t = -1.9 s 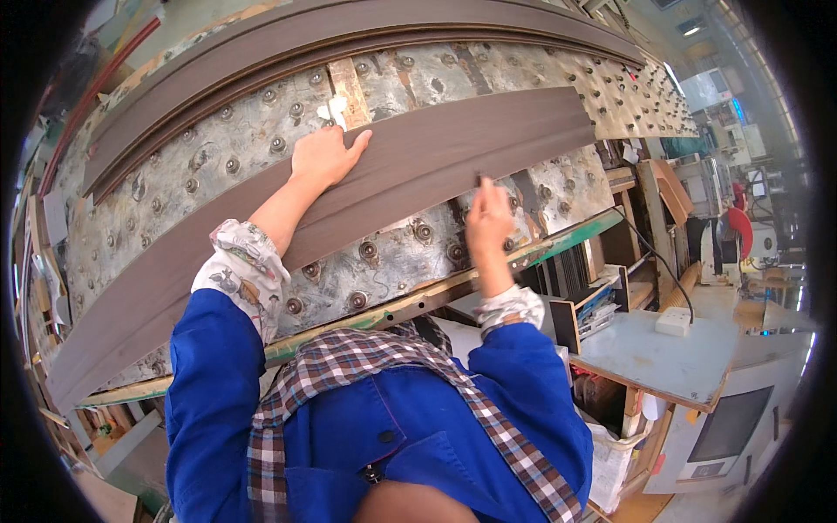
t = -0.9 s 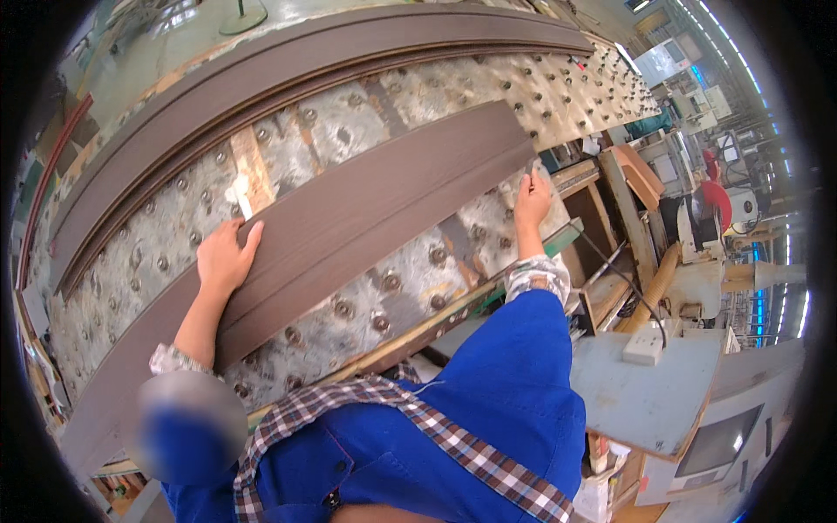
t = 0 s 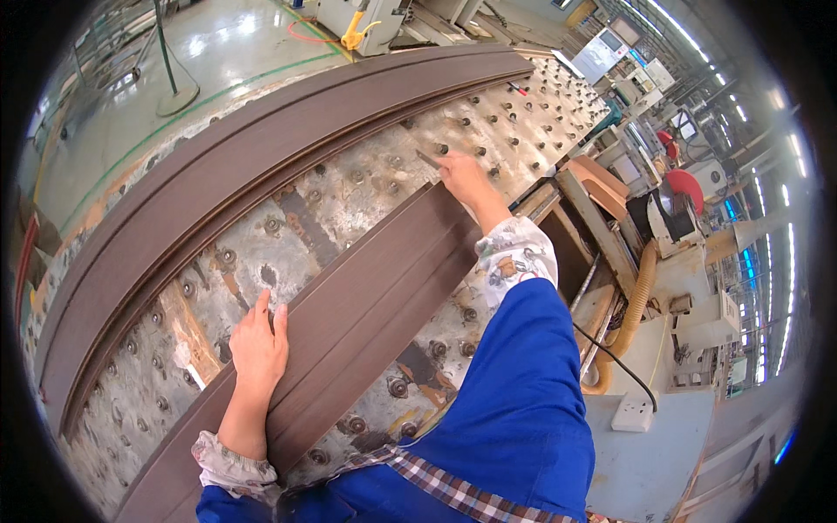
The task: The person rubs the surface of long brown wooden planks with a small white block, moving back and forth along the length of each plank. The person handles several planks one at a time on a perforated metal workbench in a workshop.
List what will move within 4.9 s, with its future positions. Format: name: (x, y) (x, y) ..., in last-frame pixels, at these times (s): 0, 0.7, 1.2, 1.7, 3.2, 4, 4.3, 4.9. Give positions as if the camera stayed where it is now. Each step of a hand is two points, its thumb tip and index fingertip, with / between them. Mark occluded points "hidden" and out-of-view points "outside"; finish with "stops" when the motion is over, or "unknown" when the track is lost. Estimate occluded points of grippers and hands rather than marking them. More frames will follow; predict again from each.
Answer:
small flat scraper blade: (428, 160) (281, 301) (425, 164) (296, 294) (246, 310) (170, 411) (208, 314) (129, 445)
long brown wooden plank: (298, 366) (289, 378) (292, 369) (297, 372) (267, 418) (220, 441) (210, 459) (190, 471)
left hand: (282, 310)/(265, 295) (281, 317)/(234, 275) (289, 317)/(245, 272) (286, 318)/(239, 274) (198, 333)/(155, 287) (161, 480)/(127, 464) (156, 497)/(127, 483) (144, 506)/(119, 495)
right hand: (445, 170)/(440, 163) (297, 308)/(292, 297) (442, 177)/(439, 169) (312, 300)/(306, 288) (258, 328)/(255, 322) (181, 421)/(182, 420) (216, 343)/(225, 337) (144, 459)/(146, 457)

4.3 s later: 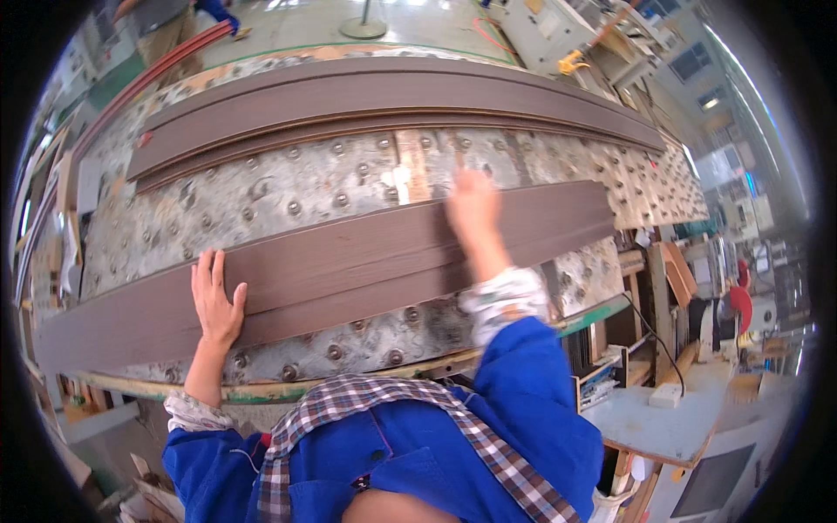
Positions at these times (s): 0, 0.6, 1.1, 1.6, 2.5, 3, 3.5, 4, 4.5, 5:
small flat scraper blade: (459, 160) (261, 217) (446, 190) (265, 211) (225, 229) (205, 244) (234, 231) (282, 205) (258, 213) (327, 206)
long brown wooden plank: (347, 272) (311, 274) (301, 282) (278, 281) (213, 301) (199, 306) (234, 297) (253, 294) (224, 311) (221, 327)
left hand: (235, 281)/(210, 251) (199, 288)/(172, 263) (204, 290)/(177, 263) (191, 290)/(167, 266) (128, 300)/(113, 279) (132, 303)/(115, 280) (124, 295)/(110, 271) (129, 290)/(122, 287) (152, 291)/(140, 291) (197, 292)/(179, 289)
right hand: (452, 180)/(454, 183) (266, 238)/(269, 238) (435, 204)/(435, 198) (268, 227)/(268, 222) (226, 242)/(230, 238) (206, 257)/(207, 251) (239, 242)/(240, 234) (282, 225)/(289, 221) (258, 232)/(266, 222) (332, 224)/(338, 213)

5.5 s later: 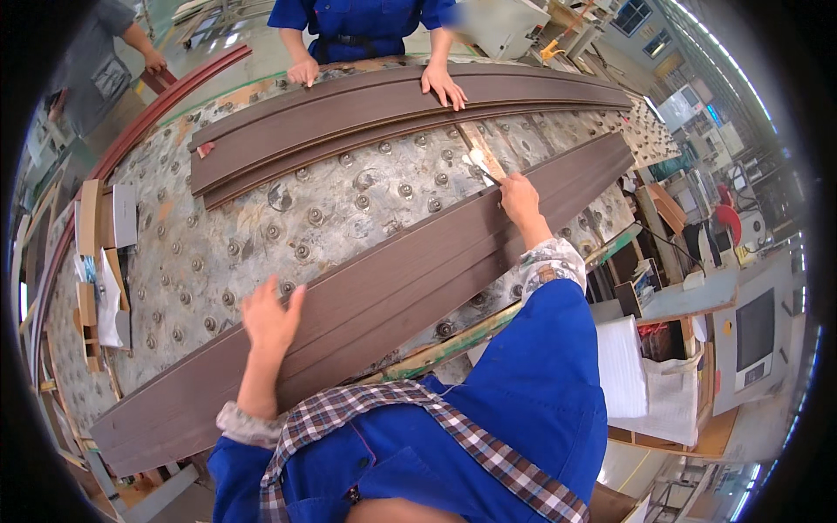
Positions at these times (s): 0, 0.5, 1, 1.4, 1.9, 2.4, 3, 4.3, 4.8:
small flat scraper blade: (490, 177) (323, 264) (484, 177) (320, 264) (319, 232) (436, 164) (322, 216) (319, 225) (317, 227)
long brown wooden plank: (386, 294) (387, 294) (386, 299) (382, 299) (377, 304) (364, 311) (314, 341) stops
left hand: (298, 292)/(269, 276) (267, 304)/(232, 282) (261, 304)/(227, 281) (261, 304)/(224, 281) (246, 303)/(219, 283) (260, 305)/(228, 285) (274, 302)/(256, 298) (279, 300)/(267, 301) (278, 300)/(267, 302)
right hand: (501, 186)/(499, 184) (334, 276)/(333, 273) (494, 190)/(493, 185) (327, 278)/(325, 273) (332, 249)/(332, 240) (439, 175)/(439, 170) (330, 233)/(333, 227) (327, 234)/(340, 233) (323, 236)/(339, 239)

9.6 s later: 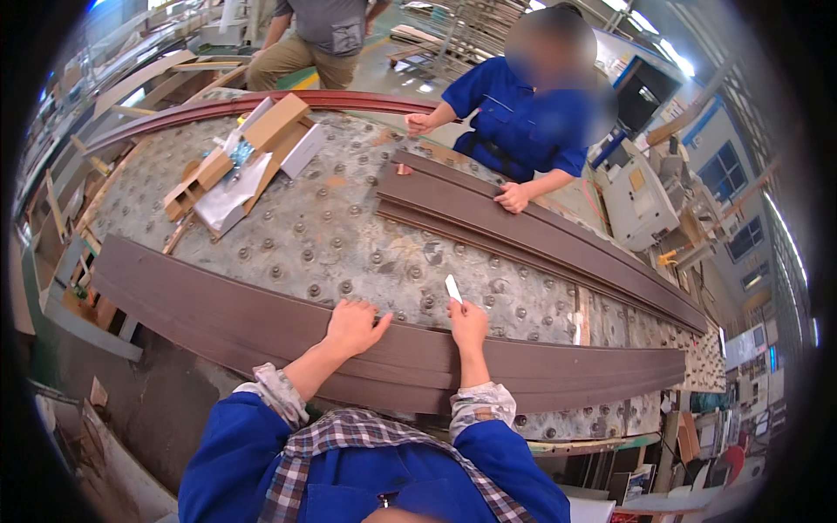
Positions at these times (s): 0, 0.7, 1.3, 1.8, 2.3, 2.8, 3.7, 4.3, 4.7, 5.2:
long brown wooden plank: (399, 369) (402, 366) (402, 366) (406, 367) (396, 368) (398, 370) (378, 367) (387, 364) (396, 366) (414, 371)
left hand: (388, 317)/(373, 313) (383, 315)/(374, 313) (396, 326)/(372, 315) (388, 317)/(373, 313) (400, 331)/(375, 307) (395, 329)/(377, 313) (336, 285)/(329, 284) (355, 308)/(343, 304) (350, 308)/(341, 305) (343, 308)/(336, 306)

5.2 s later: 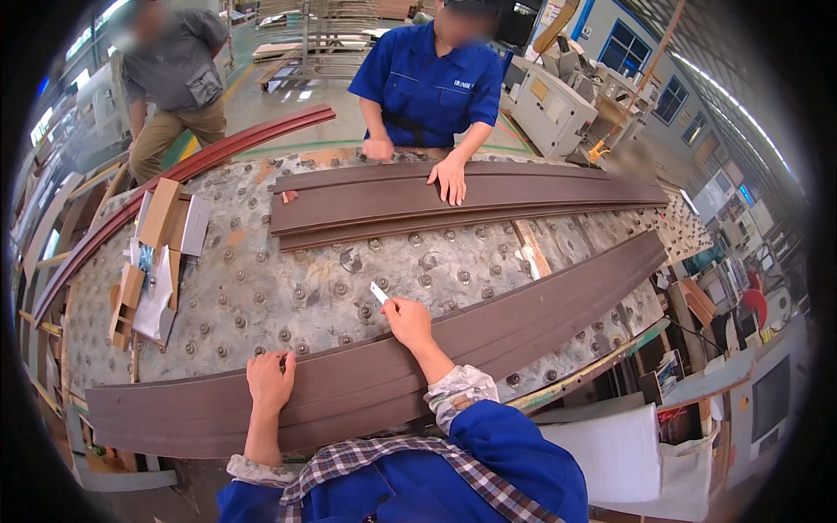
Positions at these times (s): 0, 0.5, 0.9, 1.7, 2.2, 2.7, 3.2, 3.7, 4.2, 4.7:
small flat scraper blade: (381, 293) (381, 299) (381, 301) (384, 298) (389, 291) (384, 293) (385, 290) (385, 291) (384, 290) (398, 271)
long brown wooden plank: (386, 382) (390, 383) (383, 380) (371, 386) stops
right hand: (388, 302)/(385, 309) (389, 309)/(391, 318) (390, 310)/(388, 319) (395, 307)/(393, 315) (399, 299)/(395, 307) (395, 299)/(392, 306) (394, 298)/(392, 306) (393, 298)/(390, 306) (393, 297)/(391, 305) (401, 289)/(398, 289)

